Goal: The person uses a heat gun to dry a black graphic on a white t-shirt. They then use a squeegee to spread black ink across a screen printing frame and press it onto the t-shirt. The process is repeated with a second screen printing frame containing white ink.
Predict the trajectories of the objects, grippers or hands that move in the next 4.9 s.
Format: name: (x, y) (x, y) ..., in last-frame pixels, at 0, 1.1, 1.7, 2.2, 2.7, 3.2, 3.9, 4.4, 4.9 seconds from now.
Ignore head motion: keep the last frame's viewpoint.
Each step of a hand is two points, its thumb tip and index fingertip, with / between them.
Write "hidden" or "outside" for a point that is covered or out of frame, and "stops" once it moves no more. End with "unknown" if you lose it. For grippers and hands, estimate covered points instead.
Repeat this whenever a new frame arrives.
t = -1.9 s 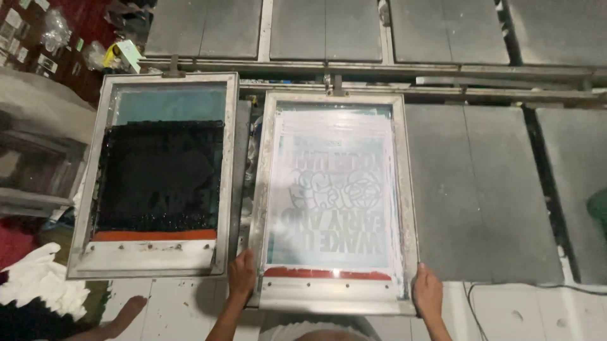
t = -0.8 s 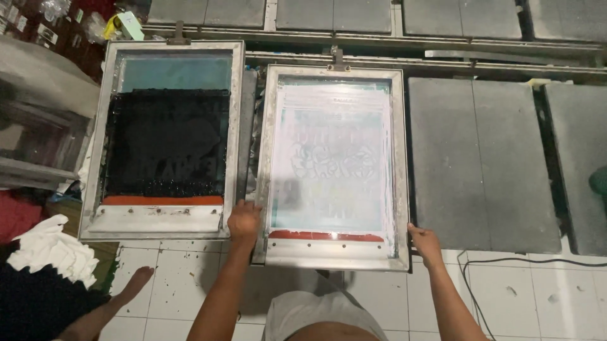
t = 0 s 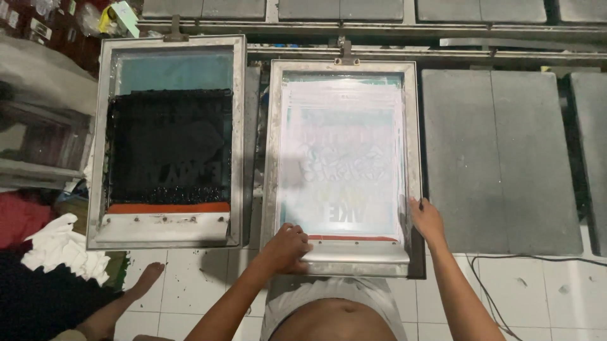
metal squeegee with red blade and white ink: (349, 250) (338, 235) (338, 248) (346, 150) (345, 112) (344, 177) (344, 205) (347, 128) (343, 234)
left hand: (306, 265)/(302, 255) (283, 243)/(284, 233) (285, 243)/(283, 245) (289, 144)/(289, 144) (288, 110)/(291, 114) (287, 174)/(289, 178) (287, 207)/(288, 208) (294, 125)/(296, 127) (288, 235)/(287, 234)
right hand: (412, 196)/(422, 202) (389, 247)/(384, 227) (392, 255)/(383, 243) (397, 158)/(393, 148) (393, 122)/(385, 114) (398, 182)/(385, 172) (402, 218)/(391, 204) (400, 134)/(391, 125) (398, 243)/(387, 227)

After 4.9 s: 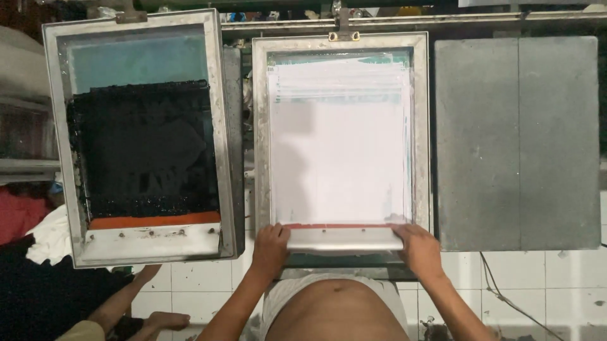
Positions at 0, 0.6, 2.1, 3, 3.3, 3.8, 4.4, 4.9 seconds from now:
metal squeegee with red blade and white ink: (343, 238) (344, 102) (351, 93) (352, 140) (346, 196) (343, 244) (343, 136) (342, 100)
left hand: (285, 239)/(285, 238) (283, 103)/(285, 104) (287, 90)/(292, 94) (291, 132)/(293, 137) (288, 190)/(289, 193) (284, 242)/(284, 243) (281, 136)/(280, 139) (283, 98)/(282, 102)
right hand: (403, 248)/(391, 230) (405, 108)/(398, 93) (409, 104)/(404, 93) (400, 151)/(397, 139) (397, 210)/(393, 195) (398, 253)/(388, 242) (393, 142)/(392, 128) (394, 104)/(386, 91)

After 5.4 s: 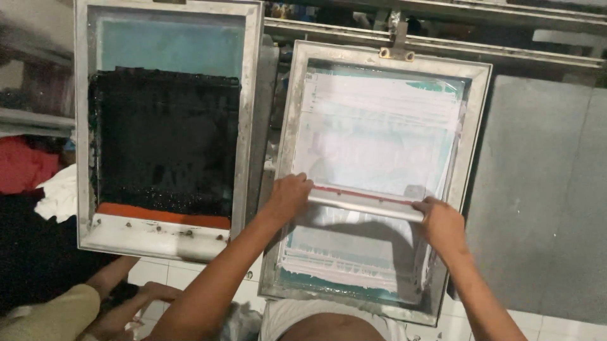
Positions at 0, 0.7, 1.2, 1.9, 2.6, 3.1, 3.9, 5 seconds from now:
metal squeegee with red blade and white ink: (364, 204) (349, 282) (358, 233) (387, 133) (372, 200) (352, 282) (373, 123) (355, 224)
left hand: (303, 190)/(303, 193) (283, 272)/(293, 273) (302, 226)/(306, 225) (333, 122)/(334, 122) (318, 191)/(319, 193) (304, 268)/(304, 269) (316, 117)/(318, 118) (302, 214)/(304, 217)
right hand: (422, 220)/(411, 206) (416, 295)/(399, 278) (407, 258)/(404, 247) (439, 143)/(433, 138) (427, 210)/(412, 204) (402, 298)/(393, 286) (425, 136)/(418, 132) (405, 239)/(392, 229)

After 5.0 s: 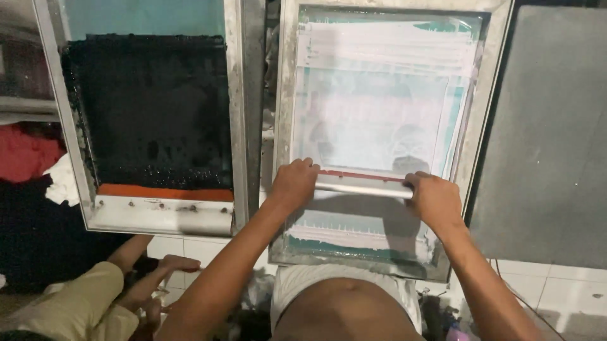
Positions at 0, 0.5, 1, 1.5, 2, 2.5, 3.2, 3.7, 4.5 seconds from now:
metal squeegee with red blade and white ink: (362, 184) (354, 245) (371, 145) (379, 93) (370, 155) (356, 233) (388, 121) (395, 102) (362, 247)
left hand: (306, 178)/(309, 181) (303, 236)/(305, 239) (313, 138)/(315, 139) (316, 86)/(317, 93) (310, 147)/(311, 150) (303, 226)/(304, 229) (325, 115)/(326, 111) (335, 91)/(336, 98) (311, 237)/(311, 238)
right hand: (416, 196)/(403, 186) (402, 257)/(396, 247) (422, 164)/(420, 147) (433, 106)/(426, 95) (421, 169)/(421, 161) (406, 246)/(399, 235) (438, 137)/(441, 127) (446, 118)/(445, 105) (406, 256)/(403, 248)

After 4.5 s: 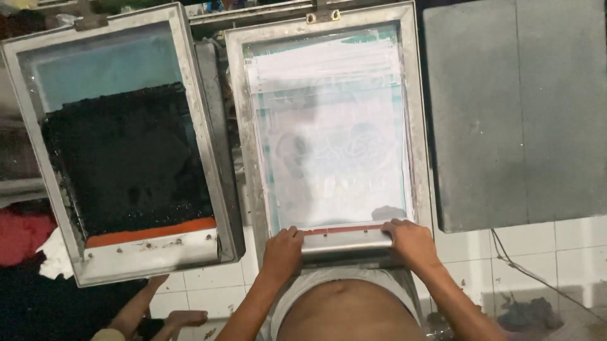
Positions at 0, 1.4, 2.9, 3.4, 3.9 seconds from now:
left hand: (296, 243)/(297, 244) (256, 254)/(261, 245) (257, 255)/(267, 269) stops
right hand: (386, 239)/(384, 233) (445, 244)/(432, 244) (438, 245)/(434, 246) stops

